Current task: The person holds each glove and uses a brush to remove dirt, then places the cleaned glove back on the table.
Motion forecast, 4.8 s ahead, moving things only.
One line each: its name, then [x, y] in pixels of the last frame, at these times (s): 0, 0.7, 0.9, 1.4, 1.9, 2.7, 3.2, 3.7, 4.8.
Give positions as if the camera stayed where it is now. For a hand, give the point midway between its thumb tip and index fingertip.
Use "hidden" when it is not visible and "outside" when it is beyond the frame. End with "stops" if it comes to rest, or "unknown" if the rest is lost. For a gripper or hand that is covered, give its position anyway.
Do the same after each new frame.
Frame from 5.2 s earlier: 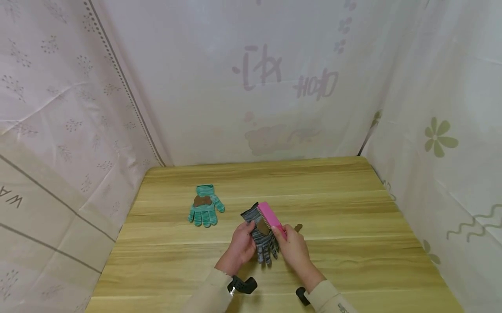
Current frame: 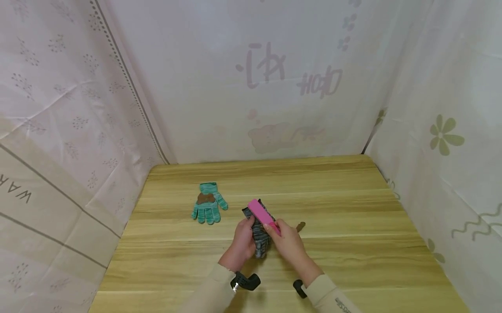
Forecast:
gray striped glove: [260, 230] [254, 227] [253, 227] [252, 223] [259, 230] [255, 224] stops

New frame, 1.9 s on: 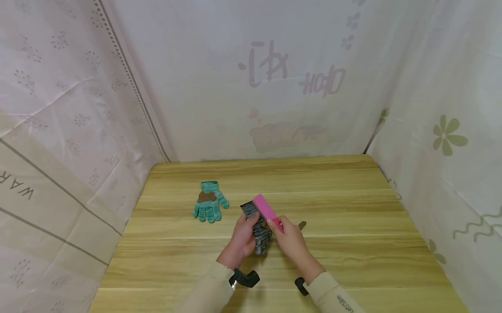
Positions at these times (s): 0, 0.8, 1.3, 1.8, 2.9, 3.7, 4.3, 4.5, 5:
brown clump of dirt: [265, 224] [263, 222] [262, 222] [260, 220] [258, 219] [257, 222] [253, 223] [253, 224] [255, 218]
left hand: [265, 209] [259, 208] [259, 208] [267, 213] [264, 213] [262, 215] [257, 215] stops

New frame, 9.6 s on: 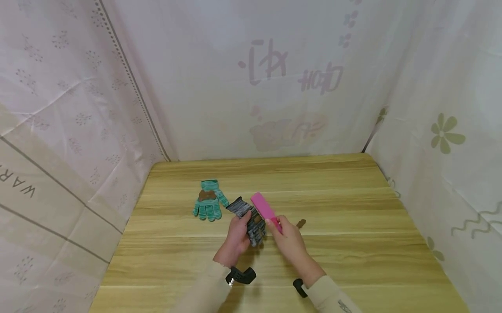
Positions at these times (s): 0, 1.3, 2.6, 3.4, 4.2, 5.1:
gray striped glove: [252, 221] [254, 219] [252, 221] [252, 220] [262, 220] [265, 224]
pink brush: [266, 211] [271, 214] [263, 214] [270, 215] [284, 210] [295, 207]
brown clump of dirt: [257, 218] hidden hidden hidden [277, 216] hidden
left hand: [260, 210] [256, 208] [256, 206] [255, 208] [269, 210] [270, 213]
right hand: [278, 222] [282, 224] [275, 225] [281, 226] [295, 221] [304, 217]

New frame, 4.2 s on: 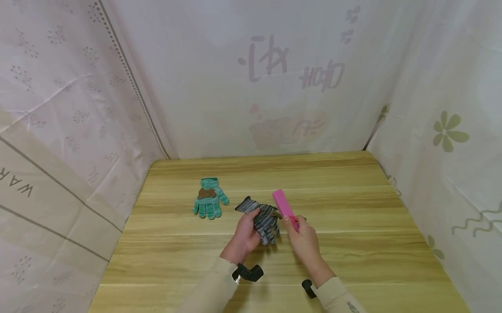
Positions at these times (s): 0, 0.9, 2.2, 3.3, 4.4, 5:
gray striped glove: [263, 218] [265, 222] [254, 216] [255, 213] [254, 206] [254, 206]
pink brush: [285, 209] [295, 205] [294, 206] [291, 207] [278, 208] [273, 214]
brown clump of dirt: [278, 215] hidden hidden [297, 214] stops
left hand: [269, 209] [270, 212] [258, 205] [264, 219] [252, 205] [224, 196]
right hand: [295, 220] [304, 216] [303, 217] [300, 220] [287, 219] [284, 225]

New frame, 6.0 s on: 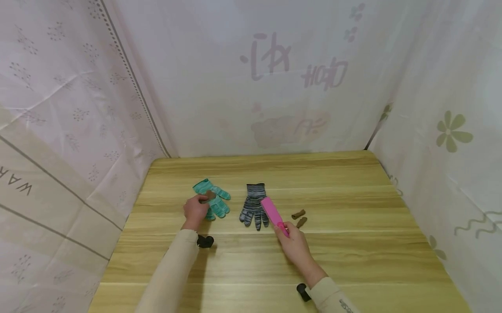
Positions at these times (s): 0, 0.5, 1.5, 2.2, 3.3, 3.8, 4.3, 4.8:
teal glove with brown patch: [211, 199] [211, 201] [210, 202] [211, 204] [211, 207] [213, 207] [214, 210] [227, 216]
left hand: [215, 202] [214, 201] [206, 197] [214, 197] [213, 195] [213, 196] [214, 198] [227, 200]

